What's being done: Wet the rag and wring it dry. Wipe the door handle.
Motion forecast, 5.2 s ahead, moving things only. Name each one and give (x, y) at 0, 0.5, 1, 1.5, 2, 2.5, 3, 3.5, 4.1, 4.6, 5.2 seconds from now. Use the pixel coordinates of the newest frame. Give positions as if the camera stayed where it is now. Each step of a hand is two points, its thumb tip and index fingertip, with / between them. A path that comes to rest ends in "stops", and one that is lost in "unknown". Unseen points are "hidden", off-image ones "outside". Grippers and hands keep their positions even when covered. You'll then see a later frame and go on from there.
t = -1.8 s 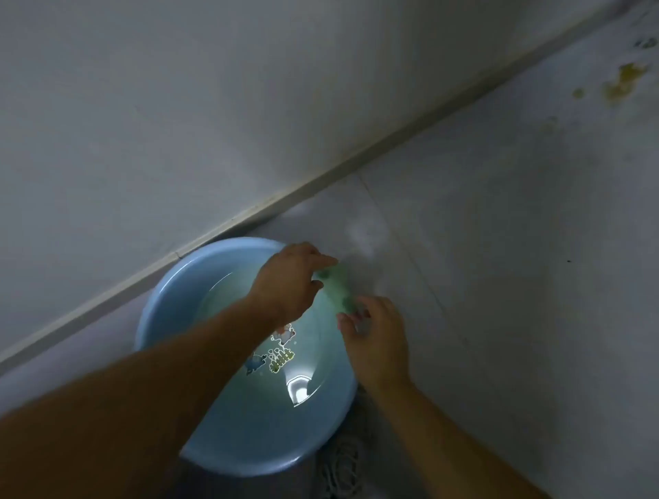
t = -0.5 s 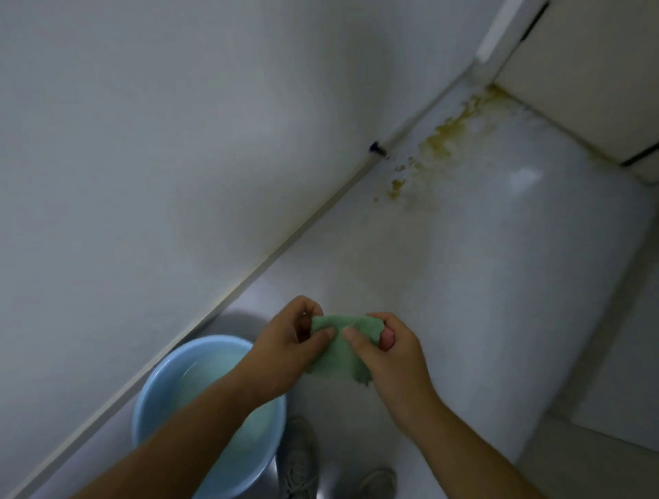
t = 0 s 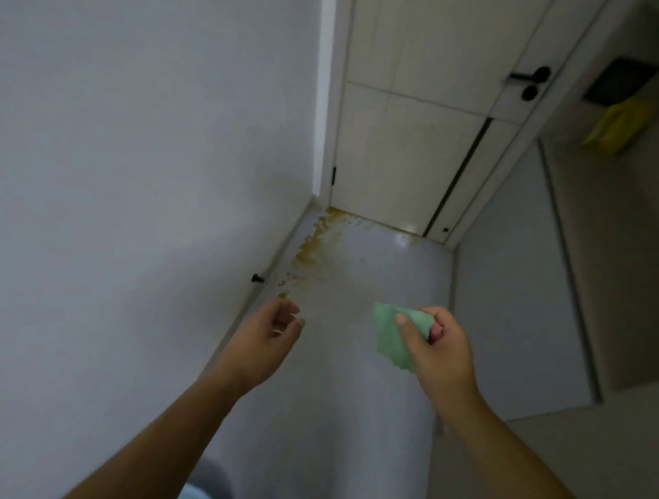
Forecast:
green and pink rag: (403, 332) (514, 210) (521, 115) (545, 77) (563, 54) (518, 75) (535, 77) (550, 64) (534, 79) (532, 79) (565, 32)
left hand: (301, 317)/(300, 314) (394, 207)/(384, 201) (441, 118)/(433, 115) (485, 76)/(477, 73) (512, 65)/(510, 64) (505, 75)/(508, 76) (507, 73)/(510, 75) (517, 70)/(516, 73) (516, 72)/(514, 74) (517, 72)/(503, 79) (514, 42)/(514, 43)
right hand: (399, 319)/(411, 329) (510, 199)/(523, 206) (520, 111)/(536, 114) (545, 71)/(550, 77) (563, 52)/(565, 55) (517, 78)/(520, 74) (535, 90)/(538, 72) (544, 72)/(556, 66) (541, 83)/(535, 76) (533, 85)/(532, 78) (568, 34)/(563, 32)

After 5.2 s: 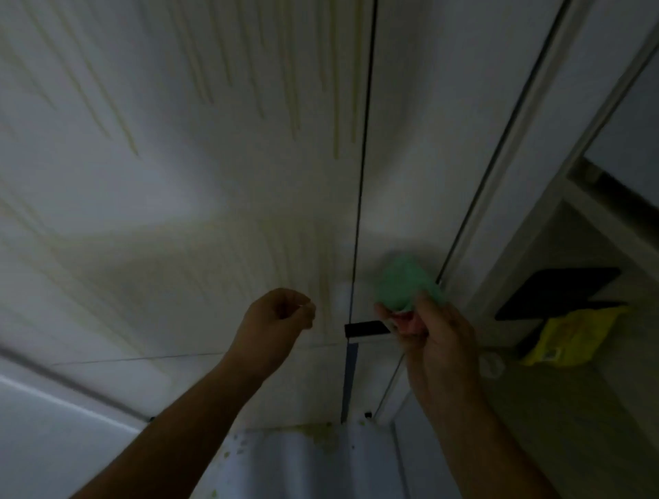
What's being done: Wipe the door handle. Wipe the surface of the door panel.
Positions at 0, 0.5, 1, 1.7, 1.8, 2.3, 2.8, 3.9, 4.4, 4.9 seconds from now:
green and pink rag: (408, 291) outside hidden hidden hidden hidden hidden hidden hidden hidden
left hand: (308, 305)/(310, 308) outside unknown
right hand: (415, 293)/(404, 293) outside unknown

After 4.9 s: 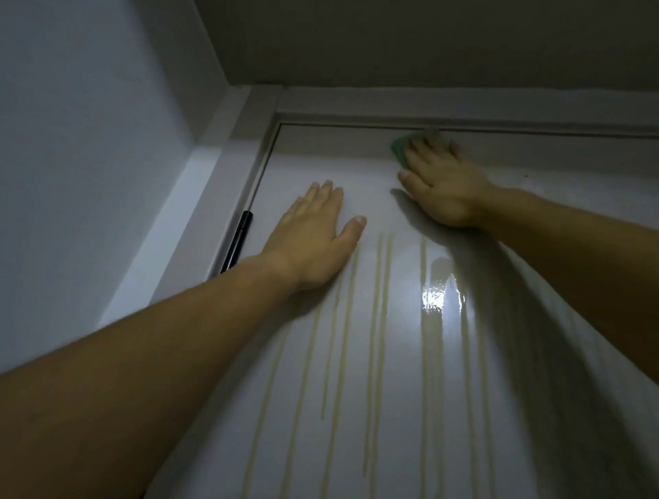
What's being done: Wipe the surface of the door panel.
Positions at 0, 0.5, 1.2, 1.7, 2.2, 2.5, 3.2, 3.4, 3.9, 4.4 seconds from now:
green and pink rag: (410, 149) (421, 187) (466, 175) (493, 196) (535, 165) (539, 199) (613, 178) (632, 160) outside outside
left hand: (358, 216)/(339, 183) (394, 216)/(378, 186) (430, 214)/(397, 202) (463, 227)/(440, 192) (496, 223)/(466, 191) (492, 228)/(461, 190) (568, 242)/(536, 198) (577, 238)/(546, 198) (591, 232)/(541, 207) (655, 240)/(613, 202)
right hand: (400, 171)/(405, 139) (422, 222)/(406, 177) (460, 208)/(450, 166) (502, 225)/(482, 179) (536, 191)/(524, 154) (552, 233)/(523, 186) (606, 214)/(588, 167) (625, 186)/(614, 148) outside outside

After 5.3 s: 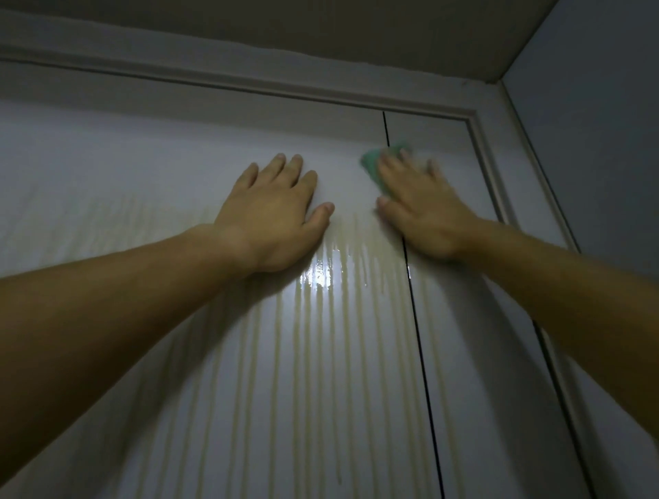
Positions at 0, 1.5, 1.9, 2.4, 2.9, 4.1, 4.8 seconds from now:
green and pink rag: (385, 167) (412, 251) (432, 252) (472, 237) (385, 224) (280, 233) (250, 186)
left hand: (329, 201)/(315, 165) (352, 229)/(346, 195) (354, 235)/(345, 192) (359, 231)/(348, 189) (303, 237)/(293, 191) (160, 309)/(161, 251) (140, 316)/(152, 248)
right hand: (382, 194)/(383, 153) (397, 301)/(396, 243) (421, 291)/(426, 238) (452, 262)/(466, 220) (359, 257)/(373, 208) (260, 291)/(271, 227) (224, 225)/(238, 176)

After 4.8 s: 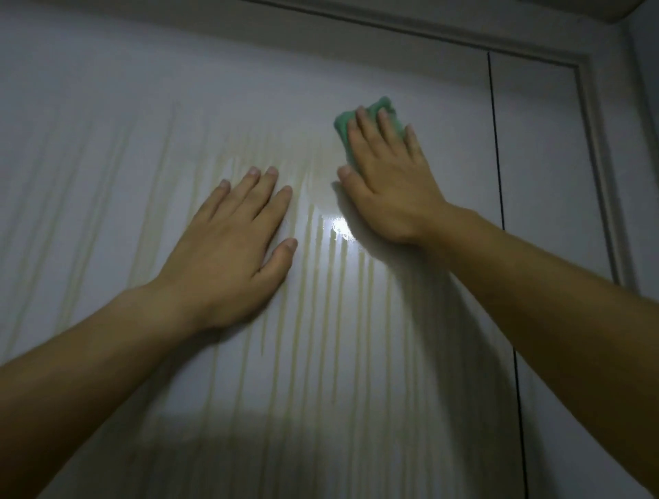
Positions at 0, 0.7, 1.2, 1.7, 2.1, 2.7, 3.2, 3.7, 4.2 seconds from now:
green and pink rag: (368, 128) (293, 139) (242, 111) (151, 128) (93, 110) (3, 111) outside outside outside
left hand: (291, 237)/(285, 180) (227, 243)/(224, 187) (140, 242)/(144, 185) (46, 242)/(64, 190) outside/(0, 194) outside outside outside outside
right hand: (343, 164)/(352, 117) (285, 187)/(280, 133) (224, 153)/(234, 100) (127, 190)/(141, 124) (65, 172)/(78, 109) outside outside outside outside

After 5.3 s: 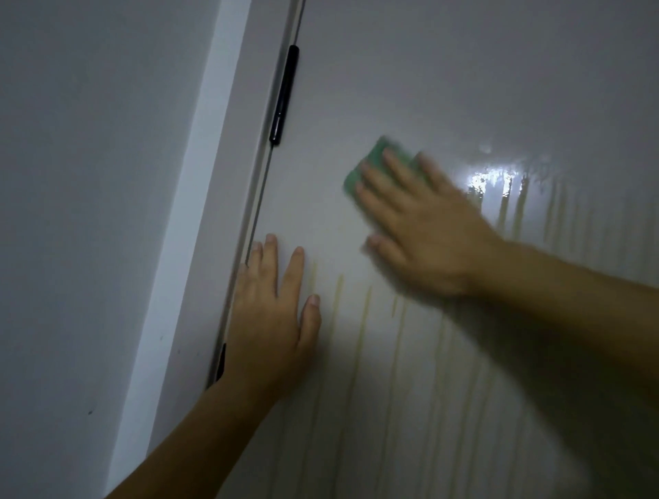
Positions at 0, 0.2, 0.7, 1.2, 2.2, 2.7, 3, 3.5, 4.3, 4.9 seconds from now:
green and pink rag: (381, 174) (384, 202) (479, 145) (515, 159) (588, 249) outside outside outside outside outside
left hand: (310, 294)/(295, 248) (332, 295)/(322, 246) (390, 293)/(380, 241) (406, 291)/(389, 241) (496, 309)/(484, 254) (551, 319)/(534, 261) (594, 330)/(583, 268) outside/(640, 274) outside outside
right hand: (371, 233)/(362, 179) (389, 252)/(370, 201) (465, 201)/(457, 145) (480, 221)/(487, 158) (574, 318)/(557, 251) (646, 277)/(636, 210) (657, 317)/(647, 244) outside outside outside

